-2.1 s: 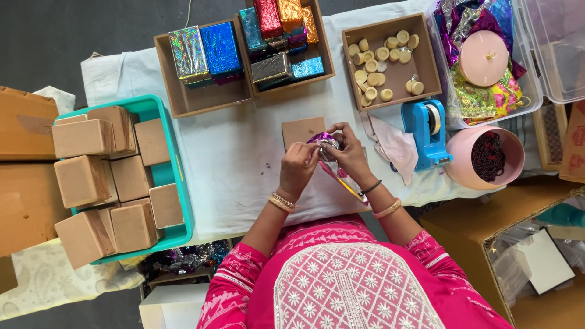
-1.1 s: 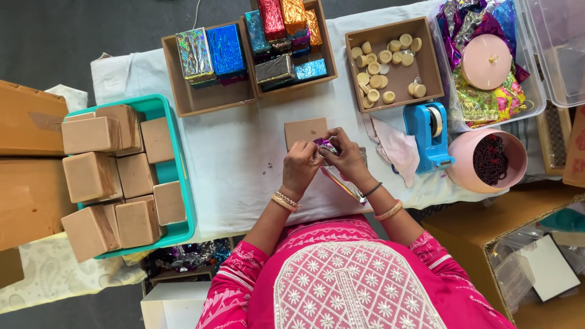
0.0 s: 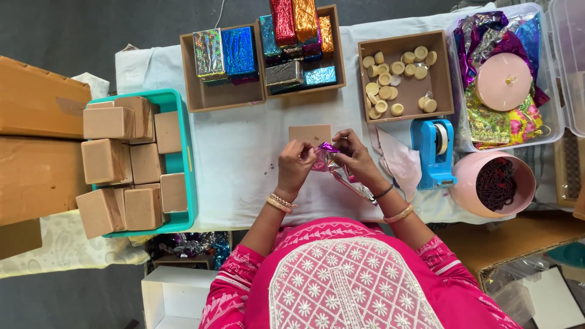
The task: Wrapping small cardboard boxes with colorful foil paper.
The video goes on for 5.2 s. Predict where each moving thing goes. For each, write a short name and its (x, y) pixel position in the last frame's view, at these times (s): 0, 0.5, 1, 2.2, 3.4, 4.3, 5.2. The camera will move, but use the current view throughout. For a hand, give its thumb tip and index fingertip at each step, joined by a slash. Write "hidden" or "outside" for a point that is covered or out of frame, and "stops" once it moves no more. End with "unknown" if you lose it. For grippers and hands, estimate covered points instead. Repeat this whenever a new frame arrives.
purple and silver foil sheet: (336, 168) (342, 168) (338, 178) (296, 141) (283, 136) (289, 150) (304, 156)
small brown cardboard box: (310, 138) (310, 138) (310, 138) hidden (317, 145) (331, 160) (293, 141)
left hand: (311, 150)/(309, 147) (313, 163)/(311, 150) (320, 168)/(309, 140) (283, 154)/(281, 156) (308, 165)/(296, 132) (301, 166)/(296, 141) (289, 166)/(281, 152)
right hand: (333, 154)/(335, 140) (331, 144)/(329, 140) (325, 147)/(322, 145) (327, 111)/(327, 105) (314, 151)/(324, 134) (337, 173)/(345, 160) (310, 157)/(303, 143)

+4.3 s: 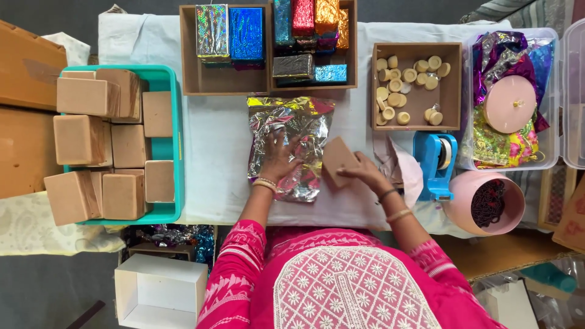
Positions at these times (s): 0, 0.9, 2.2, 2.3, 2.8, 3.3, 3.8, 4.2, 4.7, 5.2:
purple and silver foil sheet: (291, 144) (305, 151) (307, 150) (307, 148) (311, 148) (313, 151) (310, 152) (310, 159) (313, 157) (315, 157)
small brown cardboard box: (339, 162) (306, 140) (306, 145) (306, 143) (306, 147) (310, 154) (310, 154) (310, 154) hidden hidden
left hand: (301, 162)/(299, 136) (288, 161)/(282, 146) (276, 144)/(263, 127) (277, 131)/(261, 113) (282, 113)/(264, 100) (279, 113)/(271, 109) (283, 132)/(283, 126) (285, 157)/(291, 155) (295, 161)/(298, 149) (303, 158)/(313, 150)
right hand: (340, 173)/(347, 159) (313, 154)/(309, 140) (319, 160)/(318, 126) (320, 160)/(314, 123) (318, 164)/(314, 126) (332, 136)/(350, 111) (351, 128)/(350, 125) (330, 152)/(330, 127) (329, 157)/(326, 144) (335, 155)/(334, 145)

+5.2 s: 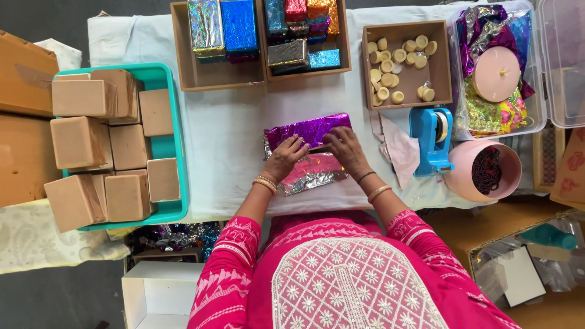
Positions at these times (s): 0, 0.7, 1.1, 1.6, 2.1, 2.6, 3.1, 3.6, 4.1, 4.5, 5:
left hand: (297, 152)/(306, 143) (300, 150)/(306, 140) (302, 139)/(304, 133) (298, 116)/(304, 112) (299, 111)/(305, 108) (306, 151)/(308, 148) (299, 156)/(305, 145) (298, 158)/(306, 146) (293, 157)/(299, 145) (274, 125)/(261, 116) (291, 135)/(291, 126)
right hand: (328, 147)/(326, 136) (326, 144)/(326, 138) (320, 159)/(314, 152) (310, 152)/(307, 122) (311, 154)/(306, 123) (336, 158)/(341, 151) (330, 150)/(320, 143) (317, 145)/(320, 140) (308, 149)/(308, 135) stops

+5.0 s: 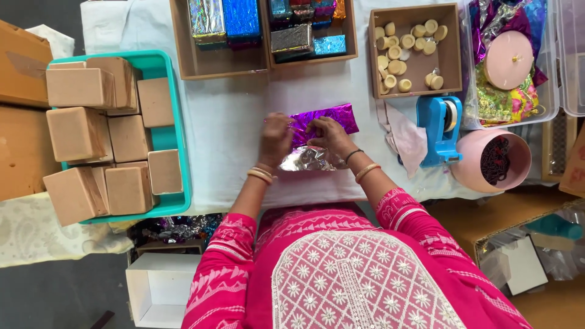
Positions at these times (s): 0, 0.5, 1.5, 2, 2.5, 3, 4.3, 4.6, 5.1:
left hand: (291, 130)/(292, 121) (306, 141)/(304, 138) (307, 143)/(306, 139) (306, 143)/(306, 139) (301, 143)/(303, 133) (277, 138)/(276, 136) (308, 141)/(307, 118) stops
right hand: (308, 144)/(309, 130) (317, 149)/(318, 131) (324, 171)/(318, 158) (319, 141)/(318, 135) (312, 119)/(317, 117) (309, 120)/(313, 117) (334, 120)/(340, 119) (336, 114)/(340, 113) (337, 115)/(341, 114)

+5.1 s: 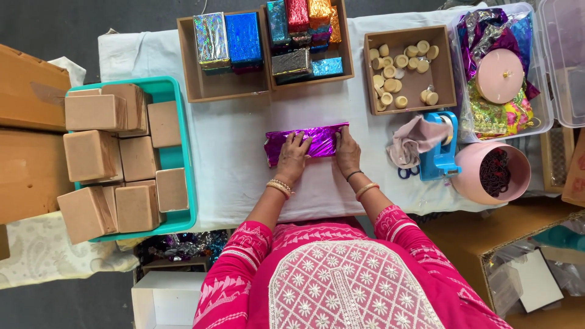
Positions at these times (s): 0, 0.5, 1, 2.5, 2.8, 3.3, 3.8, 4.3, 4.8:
right hand: (337, 132)/(340, 131) (337, 131)/(341, 132) (338, 133)/(342, 128) (452, 166)/(457, 167) (459, 167)/(459, 166) (444, 173)/(445, 174) (399, 182)/(400, 182) (315, 136)/(316, 132) (308, 135)/(310, 131)

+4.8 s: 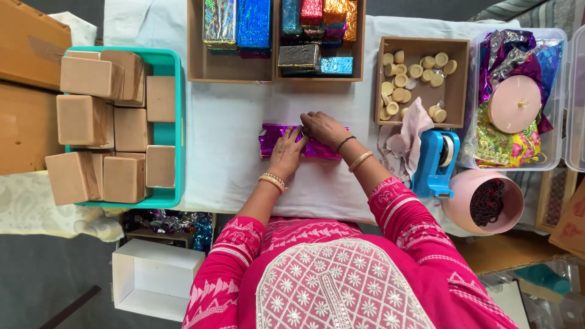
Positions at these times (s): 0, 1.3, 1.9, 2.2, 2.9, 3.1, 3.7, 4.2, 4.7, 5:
right hand: (306, 129)/(308, 125) (310, 127)/(311, 126) (309, 126)/(312, 126) (311, 124)/(314, 122) (331, 113)/(332, 112) (328, 110)/(326, 108) (307, 130)/(307, 125) (325, 113)/(327, 112) (306, 125)/(308, 123) (304, 128)/(305, 125)

